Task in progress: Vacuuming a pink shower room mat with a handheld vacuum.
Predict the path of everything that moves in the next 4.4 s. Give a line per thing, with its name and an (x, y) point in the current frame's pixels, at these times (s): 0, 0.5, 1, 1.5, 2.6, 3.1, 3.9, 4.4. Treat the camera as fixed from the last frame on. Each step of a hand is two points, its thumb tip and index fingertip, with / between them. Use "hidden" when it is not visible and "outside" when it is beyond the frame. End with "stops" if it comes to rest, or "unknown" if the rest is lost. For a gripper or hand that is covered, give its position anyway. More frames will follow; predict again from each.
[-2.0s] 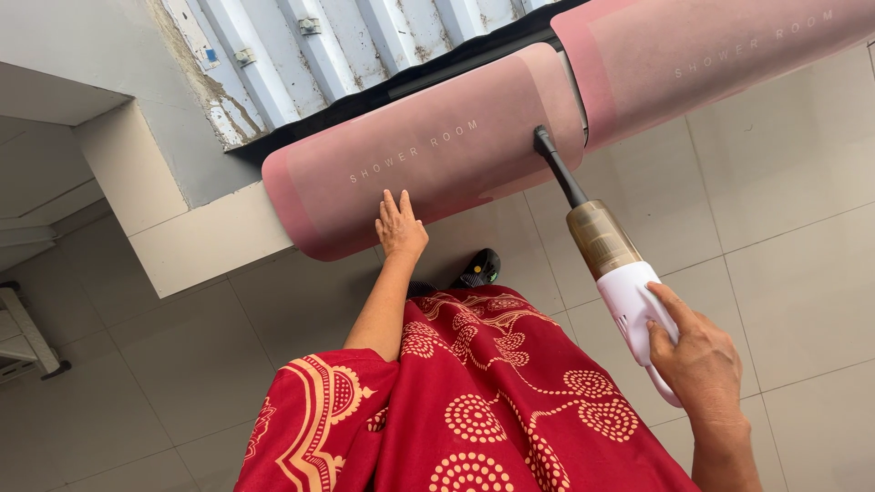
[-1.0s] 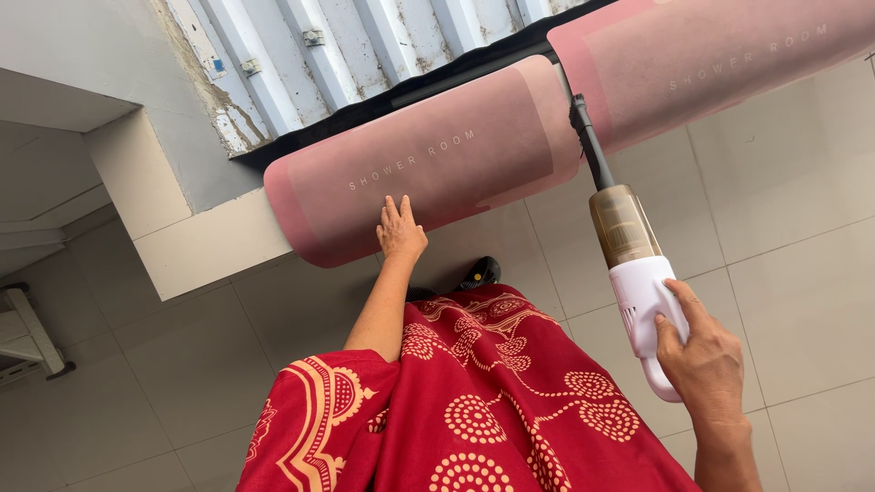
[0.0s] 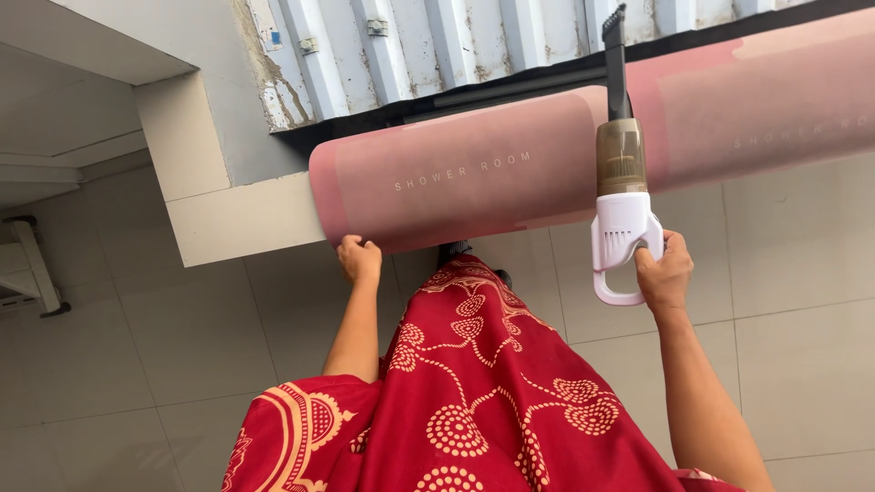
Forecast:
white handheld vacuum: (622, 175) (611, 138) (633, 136) (606, 128) outside (605, 11) (608, 35) (611, 90)
pink shower room mat: (468, 169) (465, 167) (466, 170) (470, 174) (432, 130) (432, 97) (436, 118) (470, 173)
left hand: (369, 242)/(356, 237) (362, 252)/(328, 252) (360, 260)/(358, 269) (346, 230)/(341, 245) (269, 132)/(269, 149) (304, 187)/(302, 200) (308, 210)/(306, 231) (348, 239)/(338, 243)
right hand: (643, 246)/(657, 234) (617, 206)/(625, 201) (624, 202)/(631, 202) (632, 194)/(638, 188) (641, 75)/(650, 70) (648, 103)/(655, 94) (645, 118)/(652, 112) (636, 167)/(647, 166)

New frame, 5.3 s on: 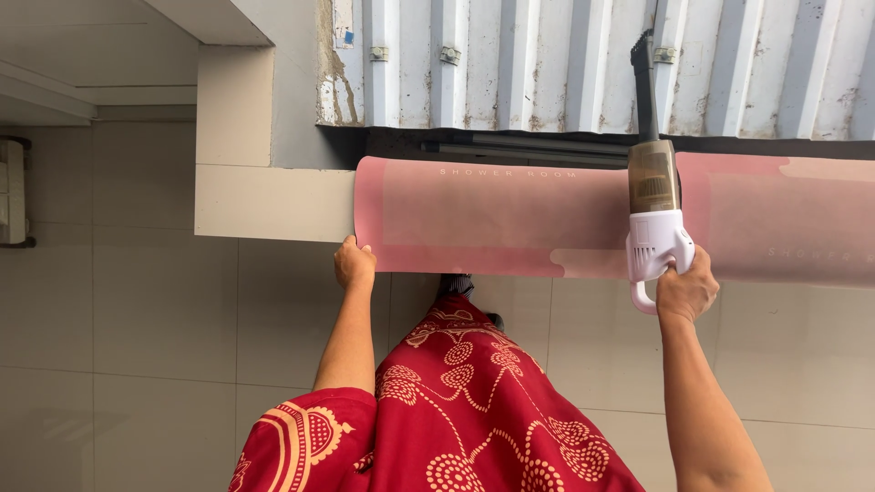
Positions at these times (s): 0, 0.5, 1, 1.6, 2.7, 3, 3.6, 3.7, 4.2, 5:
white handheld vacuum: (655, 187) (581, 247) (460, 305) (414, 322) (418, 326) (441, 326) (508, 339) (522, 342) (567, 343) (655, 352)
left hand: (369, 249)/(359, 248) (370, 244)/(354, 243) (376, 253)/(370, 221) (372, 256)/(376, 230) (370, 254)/(371, 240) (373, 254)/(372, 238) (407, 256)/(412, 227) (409, 255)/(416, 226) (422, 256)/(430, 222) (424, 252)/(426, 222)
right hand: (674, 263)/(683, 252) (601, 330)/(626, 293) (500, 381)/(499, 335) (438, 401)/(429, 355) (434, 404)/(431, 361) (458, 408)/(454, 364) (516, 421)/(520, 379) (529, 423)/(534, 382) (580, 429)/(586, 383) (657, 440)/(671, 390)

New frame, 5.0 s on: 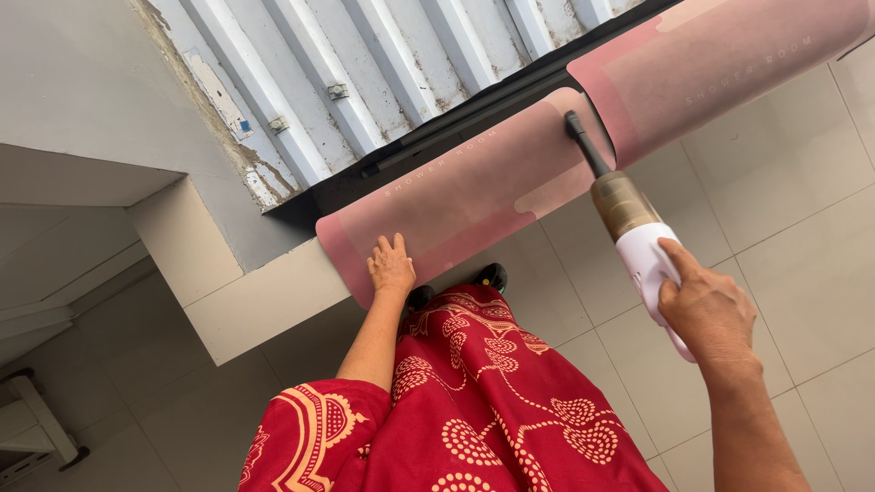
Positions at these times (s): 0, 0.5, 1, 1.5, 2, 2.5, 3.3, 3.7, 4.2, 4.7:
white handheld vacuum: (633, 221) (631, 233) (557, 281) (500, 313) (452, 339) (407, 357) (426, 350) (459, 338) (500, 316) (532, 293)
left hand: (409, 262)/(395, 236) (394, 278)/(385, 247) (380, 293)/(357, 265) (373, 296)/(350, 269) (364, 299)/(338, 289) (357, 306)/(339, 308) (355, 303)/(339, 275) (360, 293)/(355, 265) (378, 285)/(366, 252) (401, 269)/(391, 238)
right hand: (677, 290)/(665, 244) (672, 303)/(662, 258) (602, 351)/(590, 304) (546, 386)/(530, 341) (496, 409)/(480, 364) (458, 418)/(437, 377) (477, 411)/(458, 373) (507, 402)/(491, 362) (551, 383)/(533, 341) (583, 359)/(566, 316)

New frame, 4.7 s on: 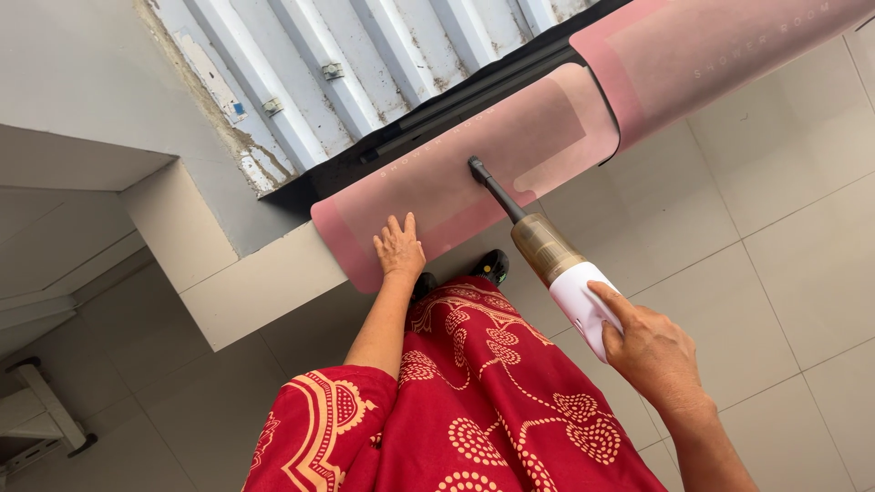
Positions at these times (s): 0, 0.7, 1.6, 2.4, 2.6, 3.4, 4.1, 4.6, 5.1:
white handheld vacuum: (559, 261) (597, 233) (663, 204) (688, 210) (673, 223) (590, 269) (535, 303) (503, 324) (467, 342)
left hand: (417, 245)/(407, 213) (468, 208)/(467, 174) (511, 181)/(515, 148) (522, 192)/(528, 154) (516, 197)/(521, 160) (463, 227)/(465, 193) (417, 257)/(416, 225) (393, 274)/(384, 244) (368, 291)/(344, 256)
right hand: (614, 327)/(595, 284) (653, 302)/(635, 261) (722, 276)/(703, 231) (737, 289)/(725, 242) (722, 303)/(712, 257) (638, 348)/(625, 303) (589, 379)/(570, 333) (559, 395)/(540, 350) (521, 409)/(502, 365)

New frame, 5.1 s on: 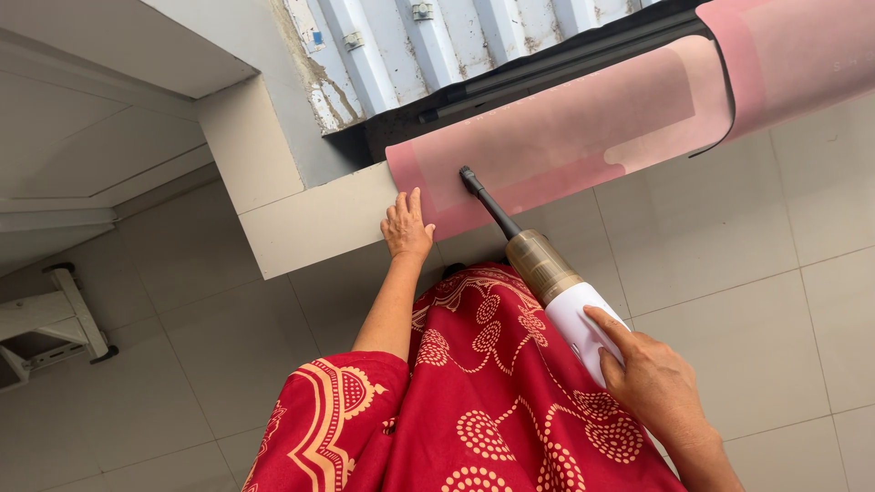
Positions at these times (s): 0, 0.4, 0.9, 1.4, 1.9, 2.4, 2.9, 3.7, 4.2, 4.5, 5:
white handheld vacuum: (555, 280) (535, 287) (516, 295) (508, 298) (512, 303) (535, 302) (585, 290) (646, 271) (699, 250) (726, 237) (773, 225)
left hand: (432, 229)/(416, 189) (425, 231)/(396, 201) (423, 230)/(412, 236) (421, 238)/(417, 243) (422, 240)/(420, 242) (415, 236)/(405, 222) (448, 216)/(451, 189) (508, 195)/(516, 171) (542, 176)/(550, 157) (555, 167)/(566, 144) (554, 166)/(566, 143)
right hand: (606, 353)/(591, 308) (587, 357)/(569, 314) (572, 362)/(553, 323) (568, 363)/(547, 325) (573, 368)/(550, 329) (591, 372)/(575, 331) (641, 368)/(625, 321) (697, 354)/(685, 307) (749, 335)/(739, 288) (773, 321)/(767, 274) (810, 308)/(810, 263)

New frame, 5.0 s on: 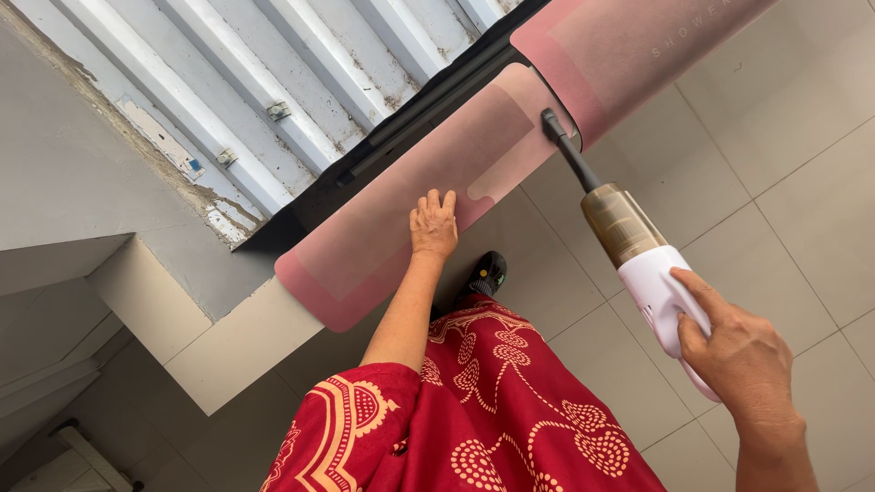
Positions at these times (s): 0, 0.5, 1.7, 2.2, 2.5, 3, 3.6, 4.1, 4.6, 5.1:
white handheld vacuum: (636, 243) (631, 256) (538, 342) (509, 361) (490, 375) (460, 397) (481, 389) (513, 354) (541, 320) (572, 289)
pink shower room mat: (424, 191) (424, 191) (424, 191) (424, 191) (424, 191) (442, 202) (442, 203) (432, 209) (424, 212) (422, 211)
left hand: (449, 220)/(450, 197) (441, 234)/(438, 205) (381, 286)/(375, 254) (345, 312)/(341, 280) (333, 318)/(340, 286) (334, 323)/(347, 293) (354, 315)/(347, 291) (360, 317)/(347, 287) (356, 316)/(344, 283) (355, 315)/(343, 281)
right hand: (690, 321)/(680, 273) (685, 339)/(676, 289) (609, 420)/(586, 370) (584, 434)/(559, 386) (561, 437)/(537, 396) (529, 457)/(500, 414) (554, 449)/(528, 408) (587, 421)/(561, 378) (609, 387)/(587, 344) (644, 353)/(622, 310)

